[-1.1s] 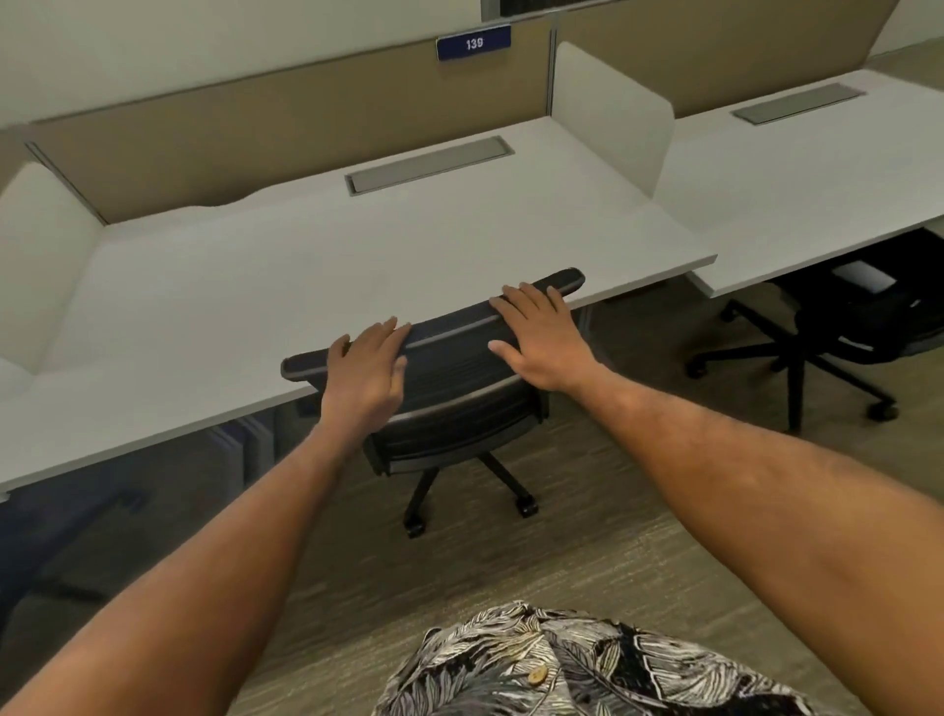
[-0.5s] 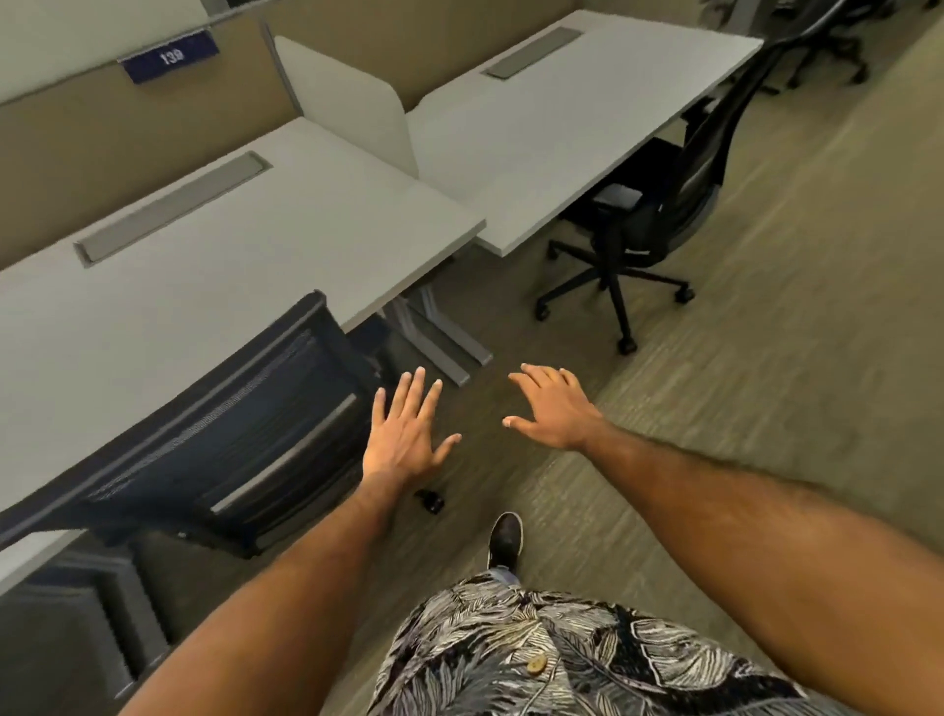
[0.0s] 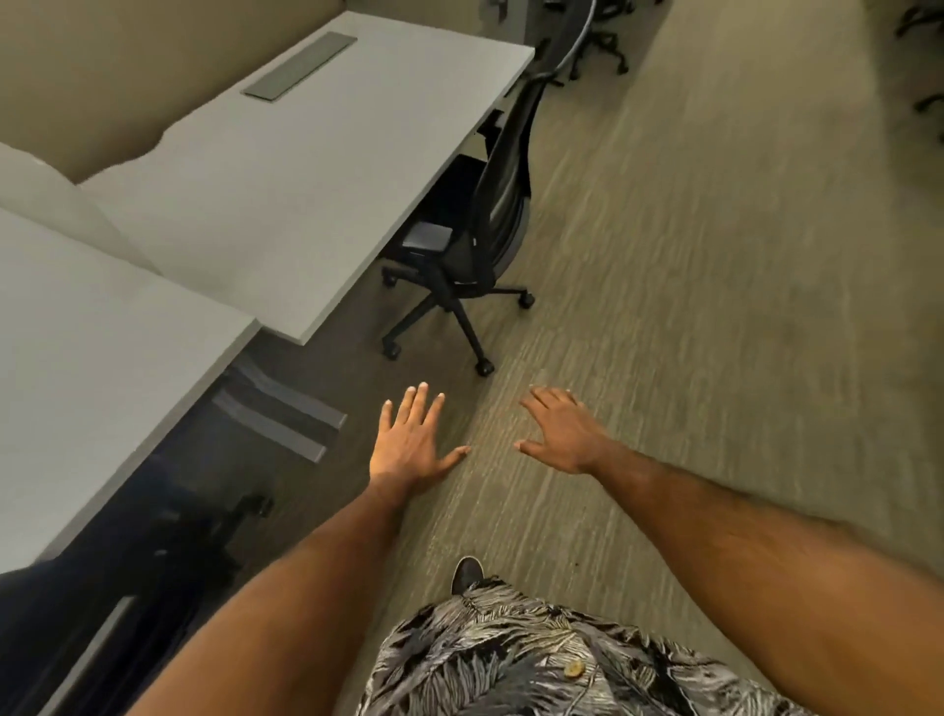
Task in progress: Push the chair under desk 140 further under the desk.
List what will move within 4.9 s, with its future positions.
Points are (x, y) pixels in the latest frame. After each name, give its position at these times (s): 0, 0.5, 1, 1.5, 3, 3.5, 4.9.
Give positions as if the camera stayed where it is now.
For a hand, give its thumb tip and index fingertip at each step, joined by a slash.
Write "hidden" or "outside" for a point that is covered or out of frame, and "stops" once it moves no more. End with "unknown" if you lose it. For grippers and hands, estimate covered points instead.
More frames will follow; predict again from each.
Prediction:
black mesh office chair: (479, 224) (479, 224) (479, 224) (479, 224) (488, 174) (491, 153) (519, 104)
left hand: (473, 436)/(441, 384) (552, 295)/(517, 257) (592, 183)/(541, 168) (565, 77)/(509, 75) (559, 24)/(516, 69) (540, 22)/(497, 57) (487, 152)/(441, 128)
right hand: (518, 432)/(527, 386) (589, 282)/(594, 250) (608, 164)/(603, 139) (599, 50)/(599, 22) (561, 16)/(532, 29) (538, 18)/(519, 23) (506, 102)/(500, 58)

